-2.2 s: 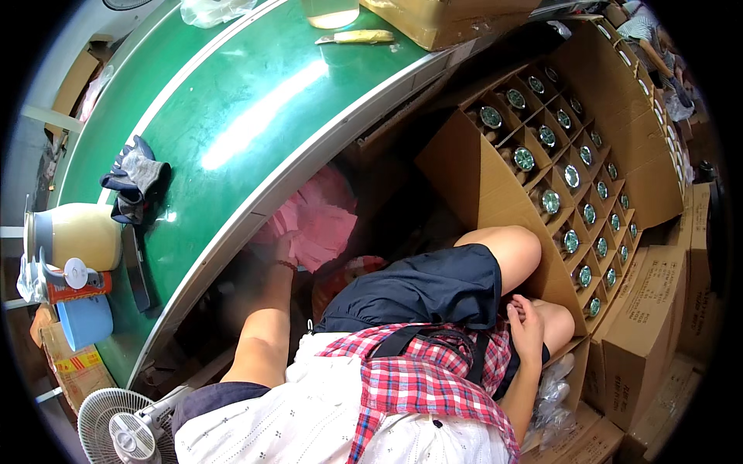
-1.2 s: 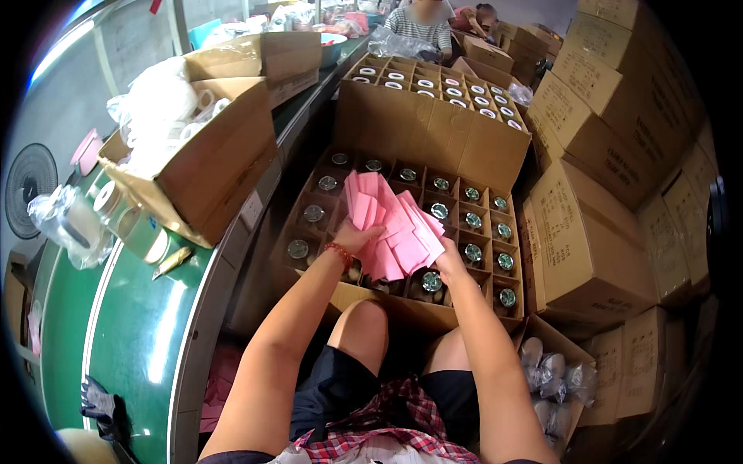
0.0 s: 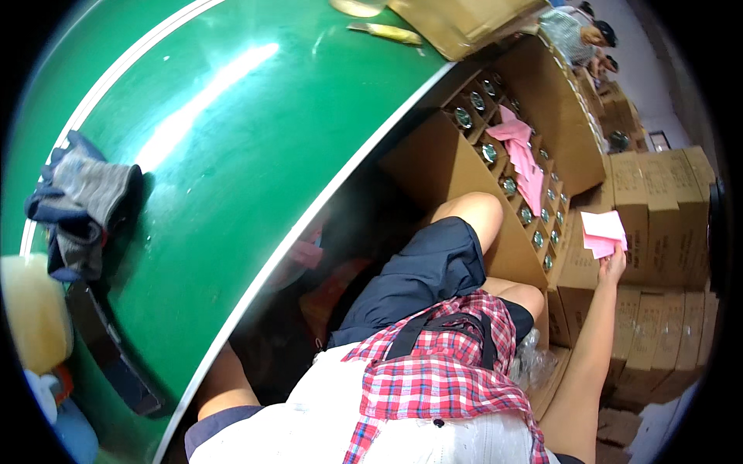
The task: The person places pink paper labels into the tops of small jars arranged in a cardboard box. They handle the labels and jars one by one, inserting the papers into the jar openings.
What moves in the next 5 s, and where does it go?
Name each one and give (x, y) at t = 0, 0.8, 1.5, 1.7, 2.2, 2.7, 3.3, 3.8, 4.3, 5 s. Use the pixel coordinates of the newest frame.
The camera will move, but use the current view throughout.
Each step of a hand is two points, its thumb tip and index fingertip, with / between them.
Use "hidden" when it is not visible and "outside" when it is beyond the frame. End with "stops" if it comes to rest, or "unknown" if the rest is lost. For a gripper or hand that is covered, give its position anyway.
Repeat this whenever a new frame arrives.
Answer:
small bunch of pink paper labels: (604, 233) (557, 225) (557, 207) (559, 214) (552, 193) (549, 192) (544, 192) (549, 192) (547, 191) (550, 202)
pink paper label: hidden hidden hidden hidden hidden hidden hidden hidden (580, 195) (581, 220)
left hand: (218, 279)/(217, 278) (351, 254)/(352, 259) (553, 205)/(544, 211) (556, 211)/(547, 215) (554, 189)/(551, 195) (549, 193)/(544, 189) (556, 188)/(552, 189) (554, 185)/(549, 182) (552, 183)/(549, 178) (553, 198)/(555, 196)
right hand: (617, 243)/(616, 239) (574, 224)/(577, 212) (582, 231)/(570, 221) (568, 226)/(563, 220) (578, 224)/(575, 223) (573, 210)/(572, 206) (572, 213)/(580, 202) (579, 218)/(582, 210) (579, 213)/(571, 199) (571, 231)/(569, 223)

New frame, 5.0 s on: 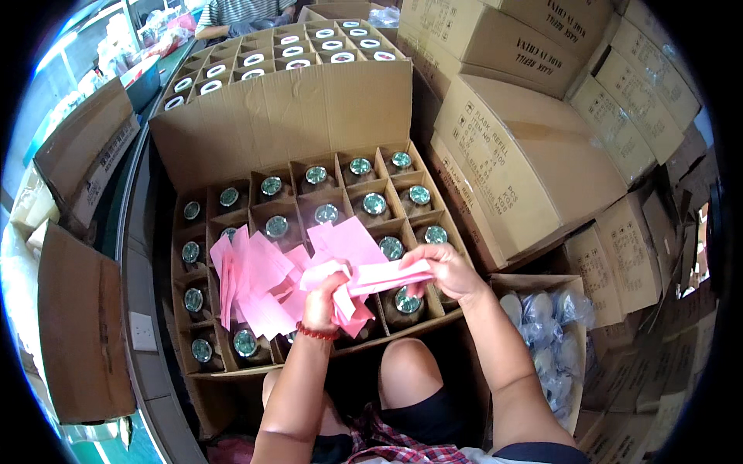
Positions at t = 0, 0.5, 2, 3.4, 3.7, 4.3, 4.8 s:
small bunch of pink paper labels: (344, 284) (335, 245) (350, 238) (336, 237) stops
pink paper label: (390, 276) (409, 157) (398, 160) stops
pink paper label: hidden hidden (342, 251) (403, 258) (404, 254) (421, 188) (421, 194)
pink paper label: hidden hidden hidden (368, 302) (366, 312) (368, 272) (385, 257)
left hand: (342, 271)/(346, 259) (328, 239)/(340, 244) (335, 240)/(341, 237) (361, 259)/(370, 250) (357, 263)/(371, 252) (359, 271)/(361, 238) (366, 257)/(365, 246)
right hand: (413, 266)/(399, 264) (428, 155)/(426, 149) (402, 156)/(407, 153) (424, 248)/(413, 243) (421, 256)/(411, 246) (421, 177)/(420, 177) (420, 187)/(427, 186)

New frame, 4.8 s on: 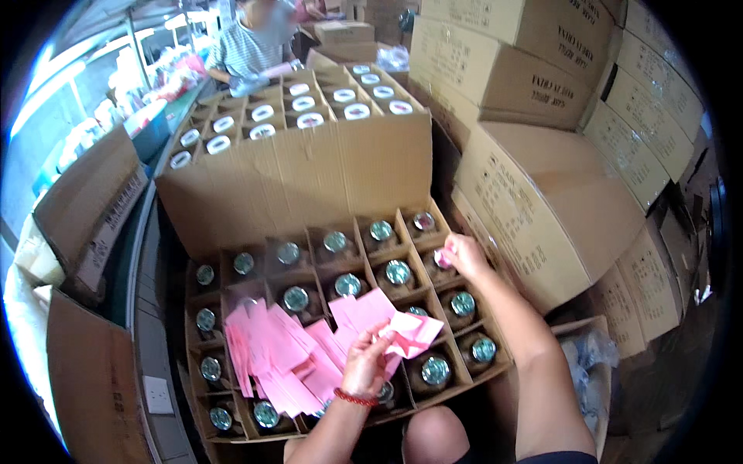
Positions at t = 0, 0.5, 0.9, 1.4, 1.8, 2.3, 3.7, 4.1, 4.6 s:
pink paper label: (410, 333) (397, 317) (388, 320) (411, 332) (421, 352) (454, 297) (458, 304) stops
pink paper label: hidden hidden hidden hidden hidden (376, 320) (427, 350) (481, 366) (477, 348)
left hand: (390, 335)/(388, 323) (381, 329)/(381, 323) (380, 330)/(377, 323) (427, 350)/(426, 338) (408, 340)/(414, 337) (381, 343)/(351, 316) (406, 343)/(414, 337) (412, 356)/(420, 346) (352, 322)/(343, 308)
right hand: (442, 251)/(448, 248) (434, 272)/(441, 261) (416, 315)/(403, 304) (423, 330)/(425, 316) (428, 367)/(427, 349) (459, 302)/(460, 296) (453, 339)/(443, 332) (505, 366)/(499, 359) (487, 349)/(481, 347)

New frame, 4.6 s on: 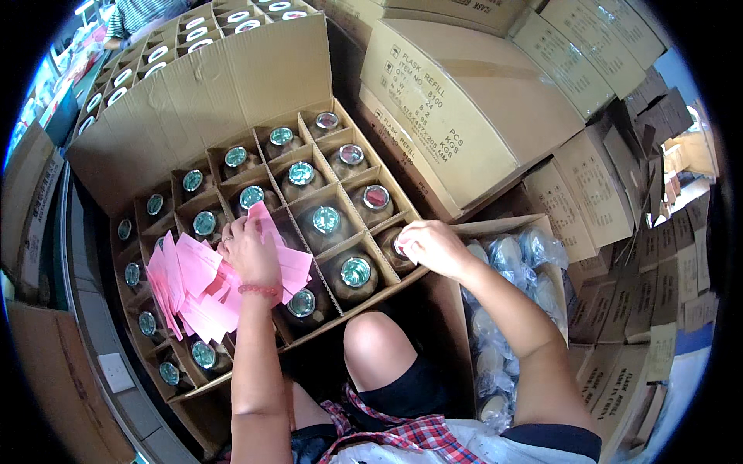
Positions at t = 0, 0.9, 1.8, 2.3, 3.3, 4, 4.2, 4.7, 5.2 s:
pink paper label: (262, 226) (350, 264) (345, 256) (345, 263) (355, 275) stops
pink paper label: hidden hidden (305, 278) (289, 257) (308, 234) (325, 219) stops
pink paper label: hidden hidden hidden hidden (285, 262) (260, 238) (269, 238) (278, 221) (312, 167)
left hand: (264, 232)/(254, 219) (348, 278)/(353, 275) (300, 273)/(283, 255) (284, 248)/(278, 244) (286, 230)/(279, 220) (240, 223)/(241, 216) (245, 223)/(249, 220) (262, 223)/(255, 220) (299, 268)/(280, 254)
right hand: (414, 244)/(407, 242) (401, 261)/(403, 243) (346, 295)/(349, 264) (355, 268)/(347, 257) (352, 245)/(347, 224) (334, 217)/(335, 215) (331, 218)/(329, 208) (324, 197)/(319, 186) (326, 160)/(317, 160)

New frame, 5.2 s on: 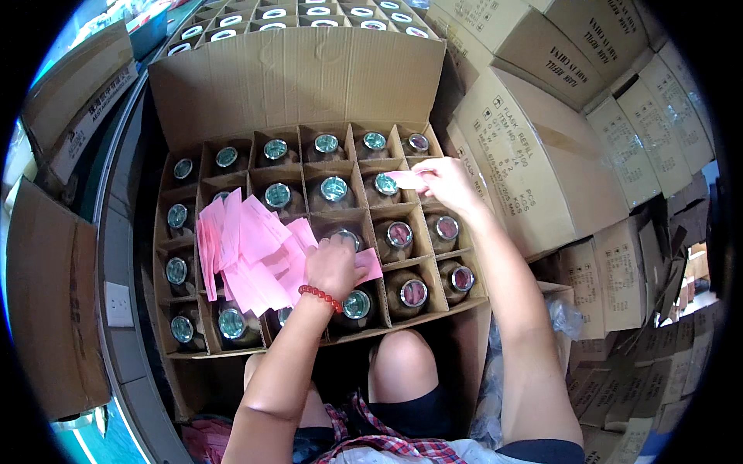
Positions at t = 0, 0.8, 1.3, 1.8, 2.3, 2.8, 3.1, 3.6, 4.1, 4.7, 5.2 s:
pink paper label: (405, 180) (389, 180) stops
pink paper label: (365, 266) (361, 220) (377, 140) stops
pink paper label: hidden hidden (322, 259) (337, 221) (322, 188) (347, 193) (349, 131) (322, 148) (323, 141) stops
pink paper label: hidden hidden hidden hidden hidden hidden (216, 205) (241, 160) (249, 169) (268, 170) (327, 197)
left hand: (361, 269)/(347, 250) (343, 212)/(336, 203) (326, 248)/(314, 232) (320, 210)/(312, 209) (300, 202)/(303, 199) (319, 199)/(325, 202) (289, 223)/(261, 188) (229, 195)/(229, 185) (222, 200)/(227, 190) (261, 201)/(261, 187) (318, 213)/(311, 191)
right hand: (420, 178)/(411, 175) (380, 224)/(375, 214) (383, 132)/(386, 132) (375, 148)/(377, 144) (363, 155)/(374, 138) (363, 190)/(354, 178) (375, 124)/(364, 121) (334, 140)/(334, 137) (325, 149)/(331, 142) (327, 133)/(318, 134) (359, 187)/(353, 182)

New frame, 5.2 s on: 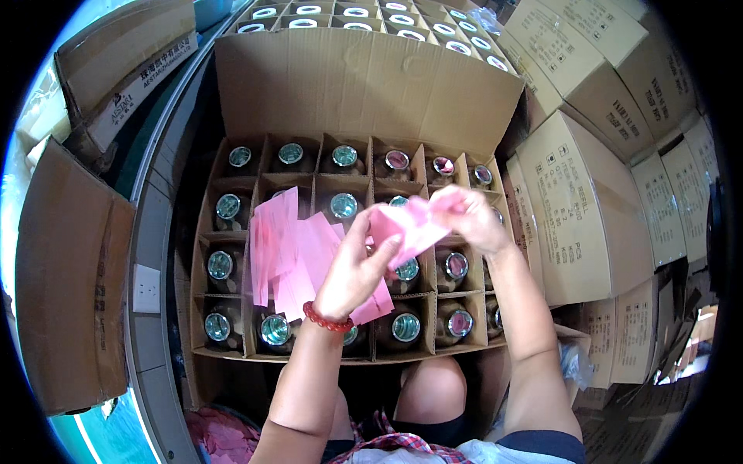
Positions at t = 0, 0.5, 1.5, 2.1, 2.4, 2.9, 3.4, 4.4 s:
large bunch of pink paper labels: (300, 255) (300, 255) (284, 273) (258, 284) stops
pink paper label: (410, 226) (399, 205) (402, 210) stops
pink paper label: hidden (362, 275) (344, 268) (403, 257) (416, 273) (436, 274) (446, 267) (409, 264)
pink paper label: hidden hidden hidden hidden hidden (410, 308) (324, 234) (363, 233)
left hand: (394, 239)/(387, 213) (371, 307)/(355, 272) (299, 324)/(299, 309) (362, 286)/(323, 253) (401, 266)/(400, 262) (406, 284)/(409, 272) (305, 235)/(302, 221) (332, 243)/(332, 231)
right hand: (434, 217)/(429, 211) (398, 212)/(400, 209) (345, 258)/(349, 237) (435, 228)/(429, 213) (447, 251)/(441, 249) (458, 269)/(449, 264) (469, 258)/(459, 253) (391, 288)/(407, 264)

